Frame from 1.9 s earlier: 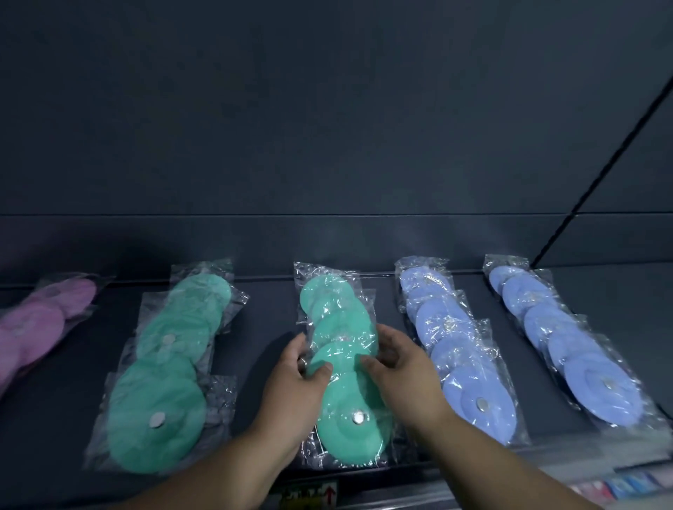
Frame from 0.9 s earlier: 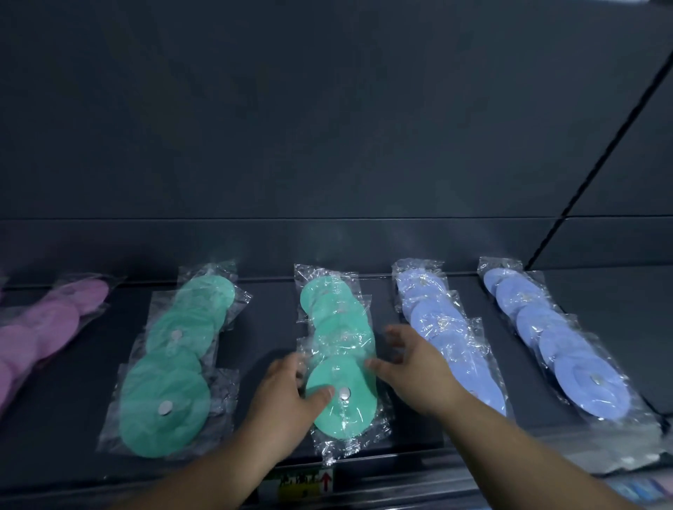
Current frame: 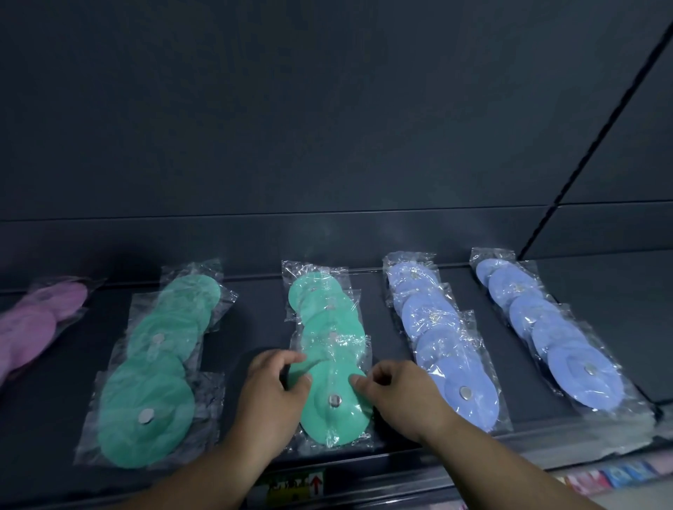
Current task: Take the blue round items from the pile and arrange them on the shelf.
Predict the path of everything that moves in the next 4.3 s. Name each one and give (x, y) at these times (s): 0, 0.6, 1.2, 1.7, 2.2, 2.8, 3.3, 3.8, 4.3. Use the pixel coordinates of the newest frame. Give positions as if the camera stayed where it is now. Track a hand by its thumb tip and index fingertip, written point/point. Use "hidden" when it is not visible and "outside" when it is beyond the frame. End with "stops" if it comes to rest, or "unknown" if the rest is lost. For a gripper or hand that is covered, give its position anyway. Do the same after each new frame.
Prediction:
row of bagged green round covers: (159, 363) (159, 363) (159, 363) (159, 363) (159, 363) (159, 363) (159, 363) (159, 363) (174, 358)
left hand: (306, 371)/(307, 353) (320, 376)/(292, 340) (303, 295)/(271, 286) (321, 297)/(311, 279) (311, 284)/(315, 276) (302, 279)/(292, 269) (318, 331)/(295, 302) (285, 352)/(274, 312) (123, 419)/(112, 378)
right hand: (351, 373)/(375, 393) (351, 384)/(360, 347) (336, 302)/(358, 288) (323, 312)/(340, 294) (344, 275)/(345, 268) (345, 271)/(349, 256) (333, 333)/(352, 306) (332, 358)/(334, 327) (196, 424)/(207, 378)

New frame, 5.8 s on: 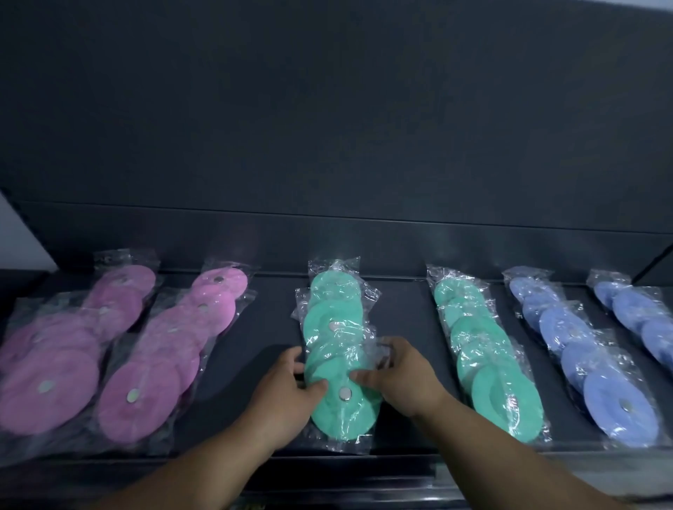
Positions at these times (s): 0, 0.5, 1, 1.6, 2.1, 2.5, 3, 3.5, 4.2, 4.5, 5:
row of bagged green round covers: (340, 349) (337, 349) (338, 336) (337, 345) (336, 353) (337, 355) (336, 356) (337, 354) (334, 348) stops
left hand: (324, 380)/(308, 347) (327, 359)/(315, 336) (335, 318)/(318, 288) (326, 323)/(296, 306) (341, 336)/(314, 288) (339, 329)/(317, 307) (329, 331)/(307, 298) (317, 358)/(297, 326) (318, 384)/(303, 352) (326, 384)/(291, 337) (319, 398)/(298, 351)
right hand: (348, 376)/(371, 346) (340, 361)/(362, 331) (348, 346)/(360, 322) (341, 343)/(362, 305) (330, 346)/(348, 298) (342, 342)/(347, 327) (334, 345)/(358, 309) (354, 360)/(383, 342) (349, 384)/(363, 368) (349, 389)/(367, 347) (356, 401)/(367, 348)

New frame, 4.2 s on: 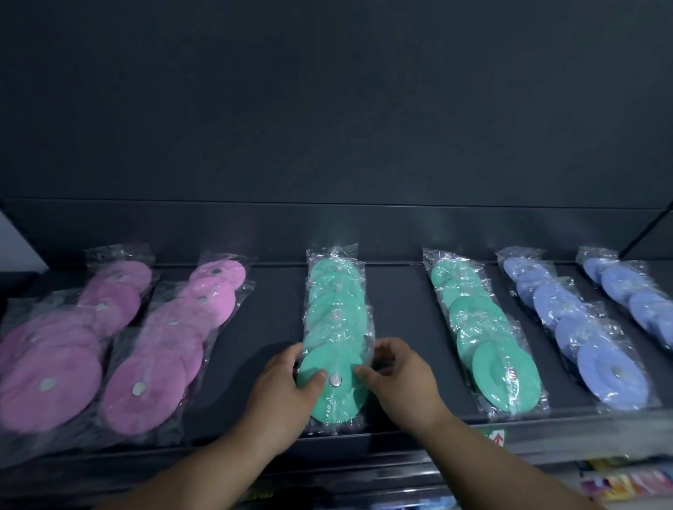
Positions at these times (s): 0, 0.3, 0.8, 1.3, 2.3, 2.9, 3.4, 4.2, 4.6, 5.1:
row of bagged green round covers: (335, 334) (336, 334) (338, 332) (342, 333) (329, 322) stops
row of bagged pink round covers: (171, 342) (171, 342) (171, 342) (171, 342) (198, 343) (212, 342) (223, 343) stops
left hand: (323, 368)/(307, 338) (332, 367)/(294, 324) (325, 381)/(302, 337) (327, 377)/(299, 338) (196, 349)/(172, 302) (183, 302)/(156, 277) (214, 292)/(212, 276) (198, 314)/(188, 289) (199, 320)/(178, 290) (160, 315)/(144, 285)
right hand: (353, 366)/(367, 350) (354, 370)/(369, 330) (361, 382)/(369, 331) (354, 384)/(352, 339) (198, 353)/(218, 325) (217, 314)/(260, 287) (217, 308)/(246, 274) (225, 327)/(250, 301) (225, 330)/(254, 299) (243, 292)/(259, 286)

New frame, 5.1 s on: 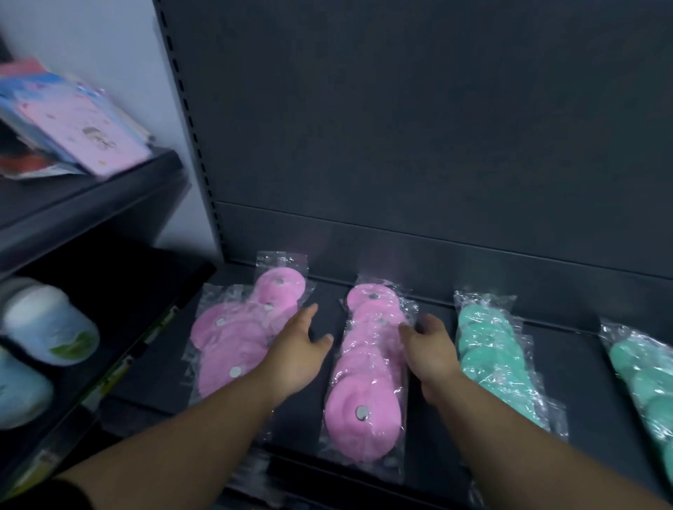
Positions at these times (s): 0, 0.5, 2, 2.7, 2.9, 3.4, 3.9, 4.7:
row of bagged pink round covers: (368, 366) (367, 370) (374, 368) (383, 353) stops
row of bagged pink round covers: (247, 324) (247, 324) (247, 324) (254, 322) (257, 320) (248, 318) (267, 328) (263, 331)
bagged pink round cover: (231, 370) (231, 370) (231, 370) (236, 376) (236, 376) (246, 368) (269, 380) (242, 389)
left hand: (329, 330)/(314, 297) (362, 295)/(346, 282) (354, 333)/(326, 301) (197, 333)/(180, 310) (216, 324)/(198, 304) (205, 309)/(213, 312) (234, 308)/(240, 300) (250, 287)/(241, 278)
right hand: (400, 325)/(409, 320) (400, 317)/(401, 300) (384, 339)/(408, 316) (227, 374)/(263, 340) (222, 378)/(268, 324) (231, 377)/(274, 320) (251, 385)/(301, 343) (279, 295)/(294, 290)

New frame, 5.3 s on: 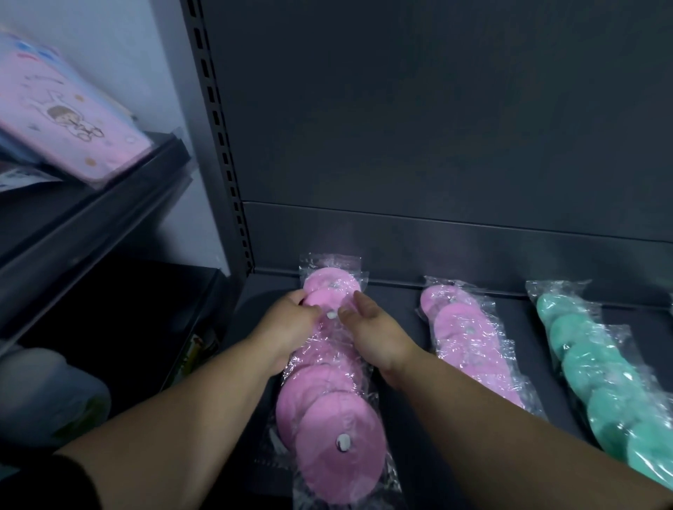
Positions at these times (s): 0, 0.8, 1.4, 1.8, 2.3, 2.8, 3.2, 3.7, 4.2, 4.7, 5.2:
row of bagged pink round covers: (328, 355) (328, 360) (332, 366) (341, 371) (357, 396) (357, 396) (348, 383) (341, 377) (334, 372) (338, 368) (334, 364)
bagged pink round cover: (341, 445) (341, 445) (338, 449) (357, 445) (389, 412) (328, 425) (342, 443) (335, 445) (327, 447) (335, 439) (328, 442)
left hand: (324, 310)/(327, 295) (319, 309)/(318, 291) (291, 377)/(283, 368) (290, 409)/(290, 378) (289, 432)/(292, 431) (297, 423)/(282, 375) (317, 440)/(308, 396) (328, 405)/(294, 355) (326, 392)/(279, 350) (337, 387)/(280, 334) (317, 379)/(290, 321)
right hand: (340, 307)/(354, 289) (345, 305)/(352, 291) (328, 456)/(352, 397) (351, 482)/(357, 379) (402, 393)/(428, 407) (358, 470)/(360, 442) (347, 479)/(370, 428) (330, 430)/(353, 382) (317, 431)/(343, 376) (310, 426)/(362, 346) (347, 398)/(367, 345)

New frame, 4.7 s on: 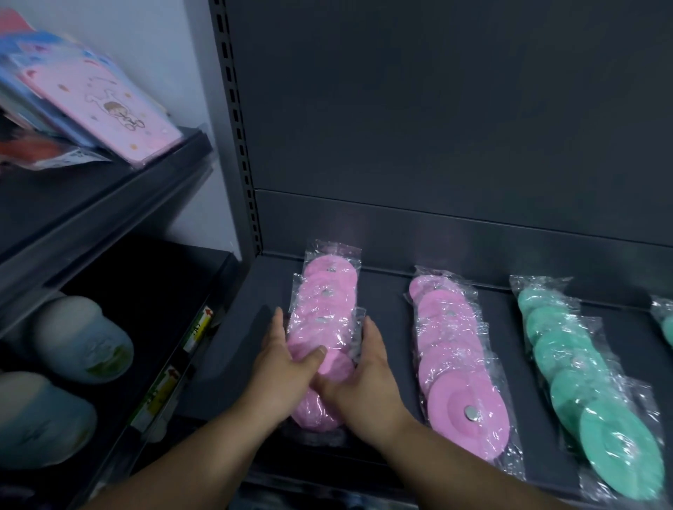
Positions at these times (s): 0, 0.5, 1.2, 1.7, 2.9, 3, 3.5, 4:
row of bagged green round covers: (580, 379) (580, 379) (580, 379) (580, 379) (604, 391) (612, 391) (631, 391) (631, 391)
left hand: (324, 348)/(279, 303) (308, 342)/(289, 293) (328, 285)/(306, 259) (366, 283)/(349, 243) (615, 432)/(568, 374) (618, 444)/(595, 385) (652, 432)/(599, 352) outside
right hand: (296, 374)/(349, 318) (332, 358)/(354, 317) (341, 288)/(369, 277) (413, 273)/(428, 258) (654, 421)/(657, 384) (650, 428)/(637, 395) outside outside

